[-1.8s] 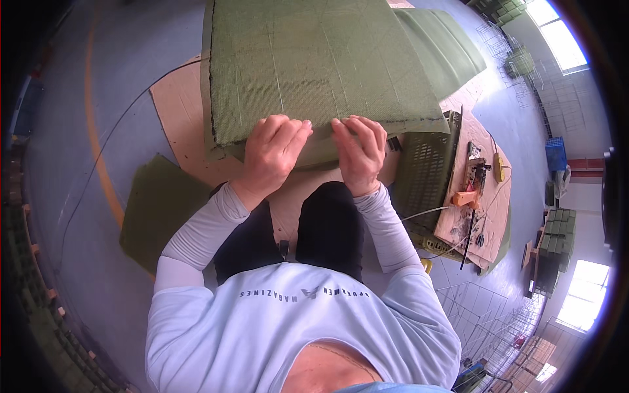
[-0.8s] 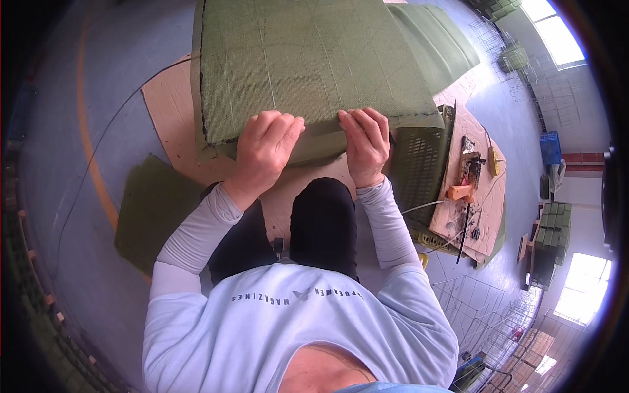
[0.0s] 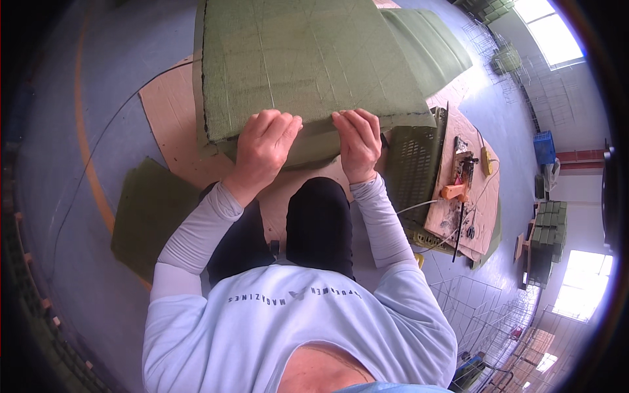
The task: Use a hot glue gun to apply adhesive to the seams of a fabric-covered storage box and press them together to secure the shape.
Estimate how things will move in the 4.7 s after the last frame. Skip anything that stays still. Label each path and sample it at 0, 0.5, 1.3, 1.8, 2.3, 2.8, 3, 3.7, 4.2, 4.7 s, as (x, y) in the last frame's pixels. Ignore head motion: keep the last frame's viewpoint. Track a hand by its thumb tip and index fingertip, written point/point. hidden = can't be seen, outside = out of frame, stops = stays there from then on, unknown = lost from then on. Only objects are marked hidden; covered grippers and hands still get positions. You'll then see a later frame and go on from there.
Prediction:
green fabric-covered wire storage box: (300, 73) (300, 73) (311, 75) (294, 72) (312, 69) (293, 67) (301, 70) (300, 71) (295, 73) (297, 86)
left hand: (295, 132)/(299, 118) (294, 129)/(298, 119) (275, 132)/(285, 114) (252, 134)/(234, 103) (223, 41)/(212, 30) outside/(194, 3) (209, 0)/(198, 11) outside (209, 62)/(197, 45) (242, 120)/(223, 80)
right hand: (340, 128)/(339, 114) (333, 134)/(330, 116) (369, 125)/(369, 109) (397, 116)/(419, 99) (417, 99)/(419, 84) (392, 53)/(388, 43) (404, 61)/(396, 53) (382, 19)/(393, 20) (404, 66)/(421, 52) (297, 101)/(334, 64)

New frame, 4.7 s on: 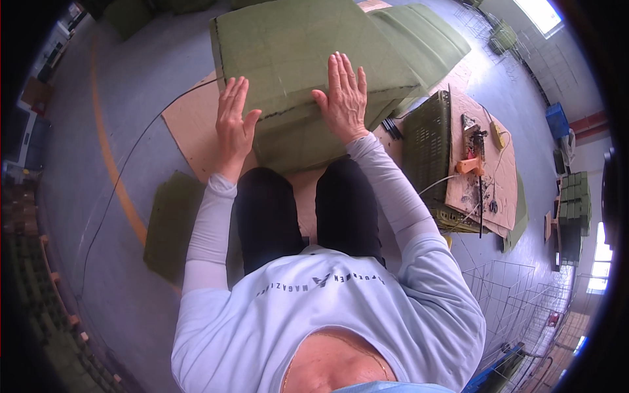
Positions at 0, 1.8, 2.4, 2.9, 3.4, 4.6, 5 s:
green fabric-covered wire storage box: (305, 79) (299, 88) (252, 90) (272, 75) (324, 65) (308, 81) (313, 95)
left hand: (264, 109)/(244, 80) (184, 92)/(178, 84) (122, 101)/(124, 102) (176, 155)/(174, 145) (225, 149)/(237, 153) (317, 92)/(311, 86) (359, 121)/(349, 113)
right hand: (307, 91)/(332, 57) (346, 172)/(343, 175) (330, 157)/(320, 159) (376, 47)/(375, 52) (332, 1)/(342, 3) (320, 111)/(321, 99) (366, 138)/(368, 122)

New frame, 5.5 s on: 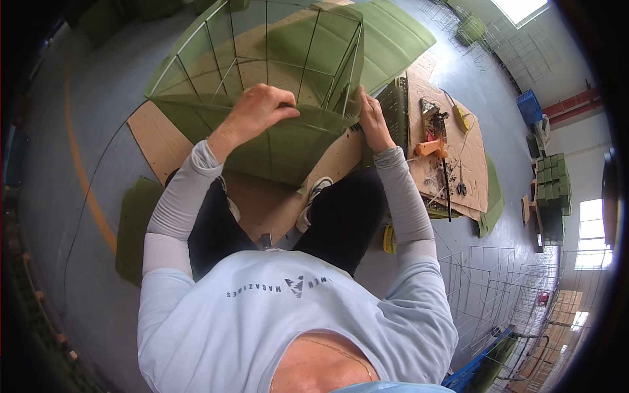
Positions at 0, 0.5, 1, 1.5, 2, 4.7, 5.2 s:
orange hot glue gun: (435, 140) (434, 137) (430, 145) (443, 153) (446, 114) (298, 220) (299, 219)
left hand: (294, 111)/(287, 105) (277, 140)/(273, 132) (191, 52)/(185, 38) (200, 31)/(203, 30) (196, 10)/(190, 8) unknown
right hand: (356, 110)/(359, 89) (415, 141)/(414, 143) (420, 141)/(429, 157) (436, 153)/(436, 153) (443, 131)/(441, 113) (312, 247)/(302, 237) (311, 242)/(297, 230)

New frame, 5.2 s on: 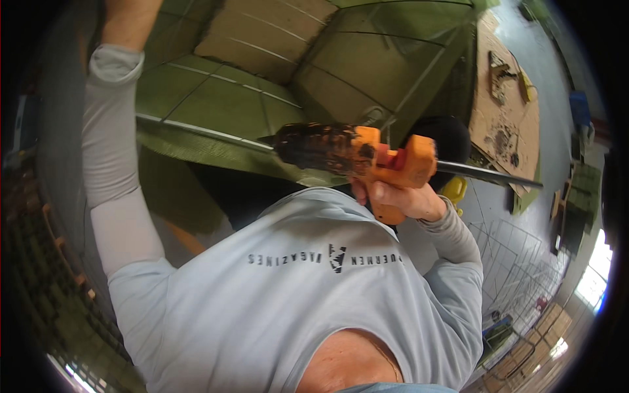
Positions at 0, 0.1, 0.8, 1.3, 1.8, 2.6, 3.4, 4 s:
orange hot glue gun: (359, 159) (372, 157) (421, 69) (460, 27) (477, 71) (486, 38) (472, 11) (460, 29)
right hand: (369, 193)/(349, 170) (382, 193)/(359, 165) (416, 101)/(407, 84) (442, 63)/(442, 45) (449, 31)/(455, 8) (447, 9)/outside (451, 17)/(448, 3) (453, 45)/(446, 29)

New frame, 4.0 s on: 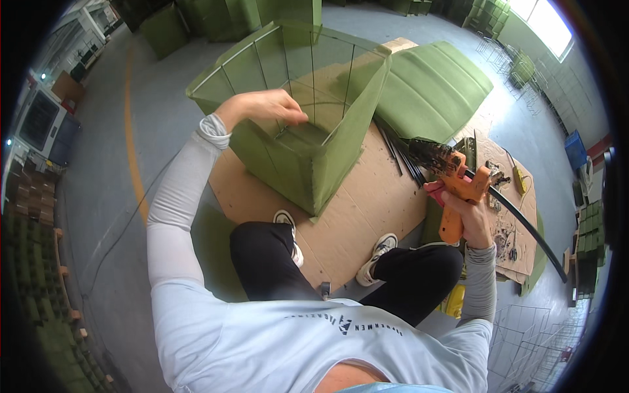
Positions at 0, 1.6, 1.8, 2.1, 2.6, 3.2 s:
green fabric-covered wire storage box: (295, 113) hidden (312, 218) (305, 211) (295, 161) (314, 175)
orange hot glue gun: (450, 177) (414, 288) (399, 293) (396, 294) (454, 237) (469, 238)
right hand: (445, 194)/(441, 178) (413, 315)/(403, 290) (398, 320)/(388, 300) (400, 319)/(387, 297) (453, 259)/(440, 239) (469, 257)/(460, 238)

